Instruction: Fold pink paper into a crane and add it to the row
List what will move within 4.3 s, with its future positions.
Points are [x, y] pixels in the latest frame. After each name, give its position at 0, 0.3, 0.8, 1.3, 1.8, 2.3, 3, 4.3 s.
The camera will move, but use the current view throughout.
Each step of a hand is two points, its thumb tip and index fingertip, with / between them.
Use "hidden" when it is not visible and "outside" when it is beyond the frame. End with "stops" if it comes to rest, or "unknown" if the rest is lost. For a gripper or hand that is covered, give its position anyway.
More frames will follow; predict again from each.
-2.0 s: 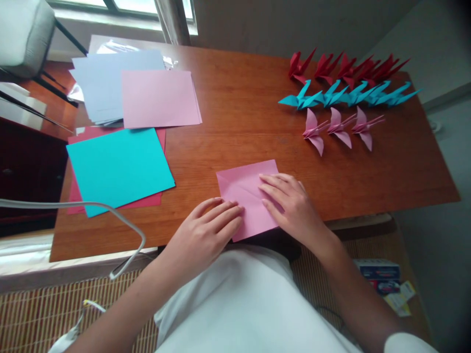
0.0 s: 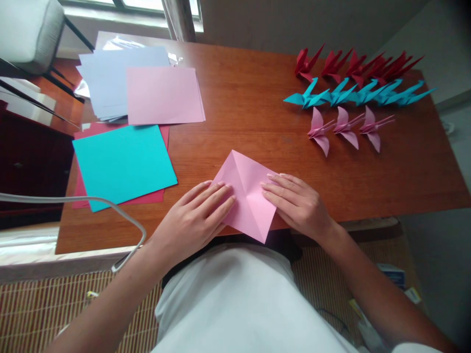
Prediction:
pink square origami paper: [247, 194] [246, 194] [248, 187] [243, 195] [243, 196] [243, 195] [250, 198] [255, 217]
left hand: [228, 220]/[236, 200] [223, 216]/[235, 200] [221, 204]/[227, 172] [261, 229]/[262, 196] [264, 237]/[261, 200] [264, 236]/[260, 201] [266, 237]/[265, 202] [254, 196]/[252, 199]
right hand: [274, 202]/[260, 197] [275, 205]/[260, 199] [272, 191]/[266, 182] [270, 194]/[263, 185] [262, 185]/[253, 170] [242, 171]/[237, 173] [257, 177]/[250, 176] [255, 191]/[252, 193]

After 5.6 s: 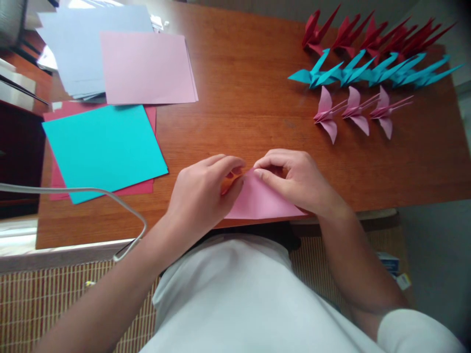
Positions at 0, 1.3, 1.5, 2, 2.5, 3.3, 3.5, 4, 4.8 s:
pink square origami paper: [255, 198] [248, 183] [248, 183] [248, 183] [247, 184] [247, 179] stops
left hand: [245, 178]/[247, 173] [275, 237]/[259, 187] unknown
right hand: [256, 171]/[251, 177] [251, 157]/[247, 161] [251, 157]/[247, 161] [251, 157]/[249, 160] [251, 157]/[250, 160] [262, 214]/[252, 194] [260, 218]/[250, 200] [286, 220]/[270, 202] [266, 211]/[255, 189]

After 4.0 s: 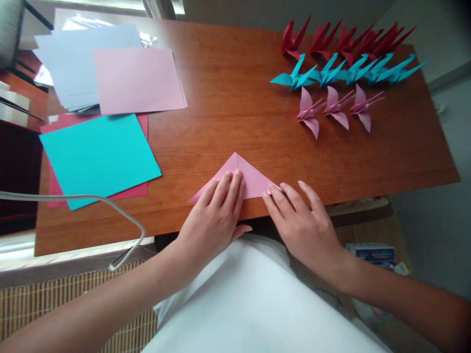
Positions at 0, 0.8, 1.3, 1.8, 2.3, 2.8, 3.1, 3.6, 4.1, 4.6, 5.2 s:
pink square origami paper: [237, 179] [237, 179] [238, 182] [238, 183] [238, 179] [238, 183] [239, 185] [243, 180] [234, 208] [235, 177] [236, 176]
left hand: [249, 224]/[245, 182] [245, 224]/[247, 182] [221, 225]/[230, 195] [192, 236]/[180, 208] [251, 235]/[242, 194] [225, 239]/[219, 201] [232, 239]/[225, 199] [232, 227]/[231, 191] [205, 202]/[215, 182] [226, 206]/[231, 178] [225, 202]/[230, 170]
right hand: [277, 214]/[261, 198] [257, 207]/[246, 187] [257, 207]/[246, 187] [258, 205]/[247, 187] [245, 222]/[241, 193] [264, 223]/[264, 195] [269, 212]/[276, 182] [261, 182]/[254, 180] [243, 214]/[241, 201] [246, 187]/[244, 162] [257, 172]/[265, 136]

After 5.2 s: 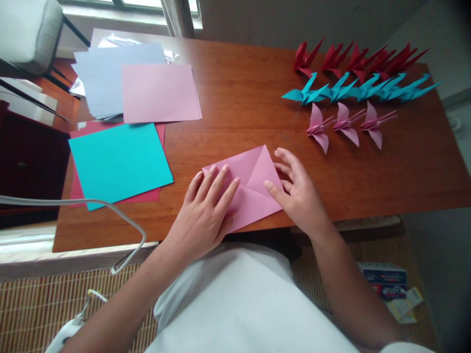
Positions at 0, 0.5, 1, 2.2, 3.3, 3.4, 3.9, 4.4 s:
pink square origami paper: [245, 186] [254, 180] [240, 195] [242, 200] [272, 214] [270, 216] [280, 221] [270, 191]
left hand: [232, 211]/[240, 181] [227, 188]/[226, 164] [231, 180]/[248, 175] [221, 172]/[216, 172] [209, 178]/[208, 180] [228, 190]/[228, 173] [260, 237]/[280, 207] [261, 221]/[263, 178]
right hand: [266, 184]/[276, 150] [278, 181]/[277, 175] [255, 213]/[238, 194] [287, 202]/[285, 209] [313, 206]/[307, 212] [313, 207]/[308, 213] [306, 195]/[299, 200] [300, 185]/[292, 158]

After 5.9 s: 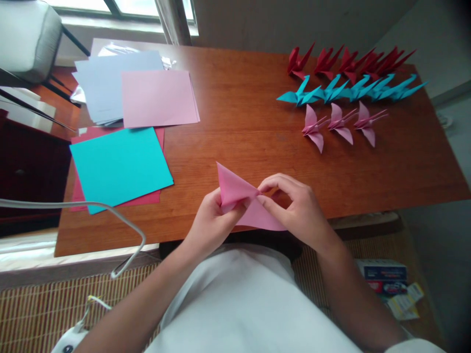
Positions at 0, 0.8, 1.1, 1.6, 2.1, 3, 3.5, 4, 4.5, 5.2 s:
pink square origami paper: [247, 201] [233, 188] [224, 181] [255, 214] [265, 225] [274, 213] [263, 191] [259, 199] [240, 203] [254, 193]
left hand: [256, 202]/[249, 203] [239, 192]/[230, 190] [233, 185]/[224, 185] [223, 186]/[221, 172] [247, 210]/[251, 200] [224, 187]/[226, 190] [242, 181]/[252, 182] [228, 182]/[244, 179] [229, 180]/[236, 174] [239, 189]/[241, 175]
right hand: [259, 197]/[260, 198] [265, 202]/[264, 213] [287, 194]/[287, 205] [268, 202]/[264, 210] [272, 211]/[277, 222] [302, 201]/[299, 209] [290, 184]/[287, 192] [285, 185]/[278, 194] [285, 216]/[264, 176] [272, 174]/[276, 182]

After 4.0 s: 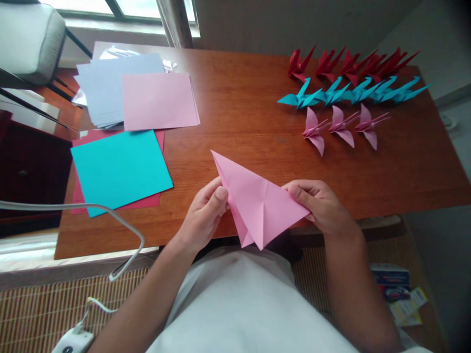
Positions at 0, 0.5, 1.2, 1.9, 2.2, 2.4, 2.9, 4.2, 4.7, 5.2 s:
pink square origami paper: [259, 204] [240, 208] [254, 197] [252, 191] [246, 190] [245, 184] [249, 182] [239, 188] [246, 181] [263, 166]
left hand: [227, 187]/[244, 183] [229, 185]/[236, 178] [239, 194]/[241, 179] [232, 186]/[228, 165] [230, 187]/[214, 152] [228, 191]/[230, 172] [227, 187]/[204, 145] [216, 206]/[225, 191] [231, 193]/[211, 153] [243, 211]/[236, 183]
right hand: [286, 189]/[278, 198] [284, 223]/[264, 180] [272, 178]/[276, 186] [273, 174]/[274, 180] [271, 176]/[286, 149] [264, 190]/[259, 175] [277, 182]/[290, 155] [272, 195]/[267, 192] [277, 186]/[276, 175] [291, 184]/[293, 180]

